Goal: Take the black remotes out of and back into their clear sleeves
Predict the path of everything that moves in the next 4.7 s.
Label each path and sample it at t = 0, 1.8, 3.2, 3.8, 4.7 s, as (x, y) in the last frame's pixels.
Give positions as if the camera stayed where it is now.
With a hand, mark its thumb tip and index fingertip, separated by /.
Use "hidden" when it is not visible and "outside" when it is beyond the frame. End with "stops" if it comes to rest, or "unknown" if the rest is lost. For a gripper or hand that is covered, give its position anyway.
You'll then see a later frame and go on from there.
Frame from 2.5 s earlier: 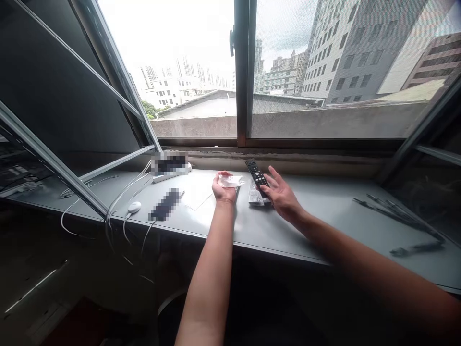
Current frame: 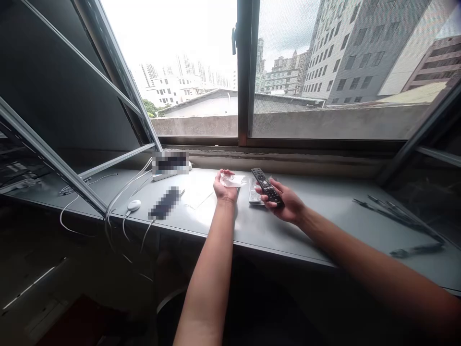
black remote control: (267, 187) (264, 194) (261, 184) (251, 208) (259, 181)
right hand: (269, 180)/(261, 182) (260, 193)/(258, 188) (260, 187)/(259, 191) (256, 199)/(248, 197) (257, 193)/(256, 194)

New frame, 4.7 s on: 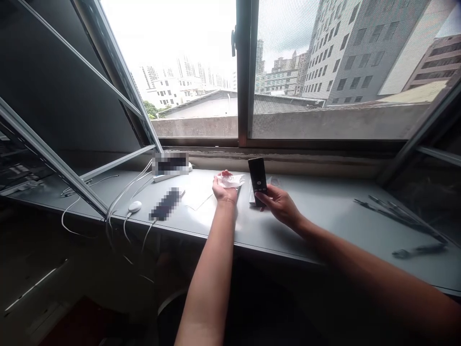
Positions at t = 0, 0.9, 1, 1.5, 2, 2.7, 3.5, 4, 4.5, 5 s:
black remote control: (259, 182) (251, 196) (254, 194) (250, 193) (249, 187) (244, 192) (251, 174) (244, 190) (247, 186) (249, 185)
clear plastic sleeve: (230, 181) (219, 175) (220, 173) (227, 166) (233, 163) (230, 172) (249, 169) (242, 187) (247, 185) (247, 184)
left hand: (216, 176)/(220, 174) (219, 171)/(221, 170) (223, 170)/(225, 167) (243, 170)/(243, 165) (251, 169)/(251, 169) (234, 168)/(236, 165) (260, 175)/(260, 170) (236, 170)/(236, 166) (246, 169)/(247, 165) (245, 169)/(250, 167)
right hand: (257, 194)/(256, 195) (257, 191)/(255, 196) (258, 190)/(255, 193) (252, 195)/(251, 195) (249, 201)/(252, 199) (247, 207)/(250, 203) (255, 193)/(260, 198) (249, 203)/(254, 206) (248, 203)/(254, 211) (252, 197)/(253, 208)

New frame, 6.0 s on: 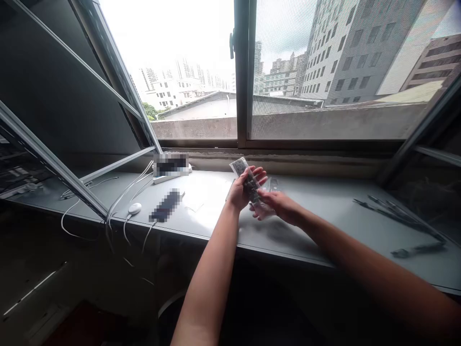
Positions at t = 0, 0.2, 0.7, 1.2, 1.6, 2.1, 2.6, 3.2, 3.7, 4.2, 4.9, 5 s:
black remote control: (249, 184) (252, 184) (253, 187) (257, 191) (259, 190) (262, 191) (255, 181) (253, 182) (250, 190) (249, 191) (247, 195) (247, 195)
clear plastic sleeve: (249, 183) (252, 184) (252, 187) (257, 190) (260, 188) (263, 189) (255, 180) (253, 180) (250, 188) (249, 189) (248, 194) (248, 194)
black remote control: (233, 188) (233, 188) (233, 188) (233, 188) (233, 188) (233, 188) (233, 188) (233, 188) (233, 188) (233, 188) (223, 194) (231, 186)
left hand: (246, 170)/(253, 167) (251, 170)/(259, 170) (255, 173)/(266, 174) (263, 180)/(277, 181) (265, 180)/(278, 181) (259, 180)/(265, 174) (255, 172)/(263, 172) (253, 171)/(256, 172) (244, 179)/(240, 176) (241, 181)/(244, 185) (243, 182)/(244, 184) (241, 182)/(241, 186)
right hand: (257, 189)/(253, 202) (251, 206)/(253, 213) (250, 212)/(253, 218) unknown

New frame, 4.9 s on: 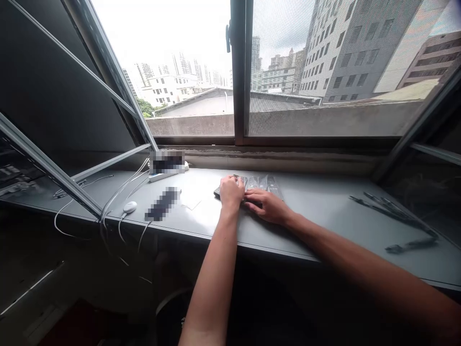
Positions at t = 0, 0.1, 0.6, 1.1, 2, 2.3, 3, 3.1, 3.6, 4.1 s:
black remote control: (219, 192) (228, 184) (227, 183) (230, 193) stops
clear plastic sleeve: (195, 197) (195, 197) (195, 197) (197, 196) (225, 163) (228, 171) (236, 178) (236, 178) (239, 180) (238, 183)
left hand: (241, 179)/(242, 182) (239, 180)/(239, 184) (236, 179)/(234, 182) (220, 179)/(220, 185) (227, 165)/(226, 159) (226, 168)/(228, 165) (230, 171)/(234, 171) (230, 172)/(233, 171) (232, 174)/(237, 174) (232, 175)/(238, 175)
right hand: (248, 205)/(239, 200) (247, 204)/(239, 200) (248, 204)/(241, 201) (248, 203)/(242, 204) (236, 193)/(240, 177) (248, 179)/(247, 179) (248, 189)/(242, 176) (247, 190)/(241, 177) (247, 191)/(242, 175) (243, 196)/(235, 185)

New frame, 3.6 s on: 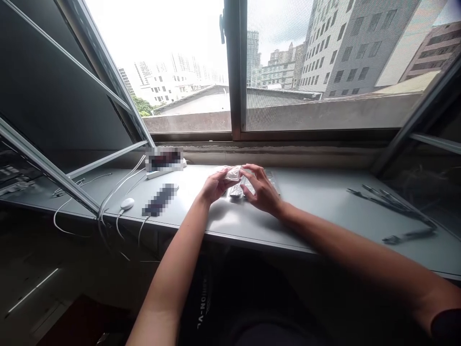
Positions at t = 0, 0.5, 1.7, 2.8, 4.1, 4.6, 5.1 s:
clear plastic sleeve: (233, 174) (233, 176) (217, 178) (213, 178) (217, 175) stops
left hand: (228, 169)/(233, 169) (228, 170)/(234, 170) (204, 167)/(210, 162) (195, 167)/(202, 163) (218, 166)/(219, 163) stops
right hand: (243, 186)/(237, 170) (240, 191)/(231, 179) (236, 198)/(227, 179) (234, 199)/(224, 182) (234, 198)/(223, 185) (234, 199)/(223, 186) (234, 199)/(226, 178)

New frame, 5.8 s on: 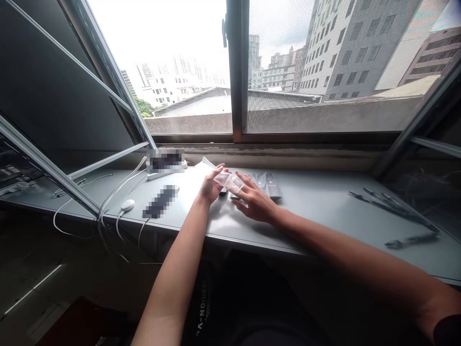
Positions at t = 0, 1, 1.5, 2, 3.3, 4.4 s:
black remote control: (223, 189) (223, 189) (224, 182) (226, 183) (227, 202) (249, 183)
clear plastic sleeve: (223, 176) (212, 174) stops
left hand: (222, 168)/(223, 164) (213, 166)/(212, 162) (207, 164)/(208, 163) (209, 165)/(210, 165) stops
right hand: (234, 201)/(223, 187) (233, 200)/(227, 179) (223, 212)/(218, 195) (223, 212)/(218, 195) (222, 217)/(215, 206) (252, 189)/(250, 186)

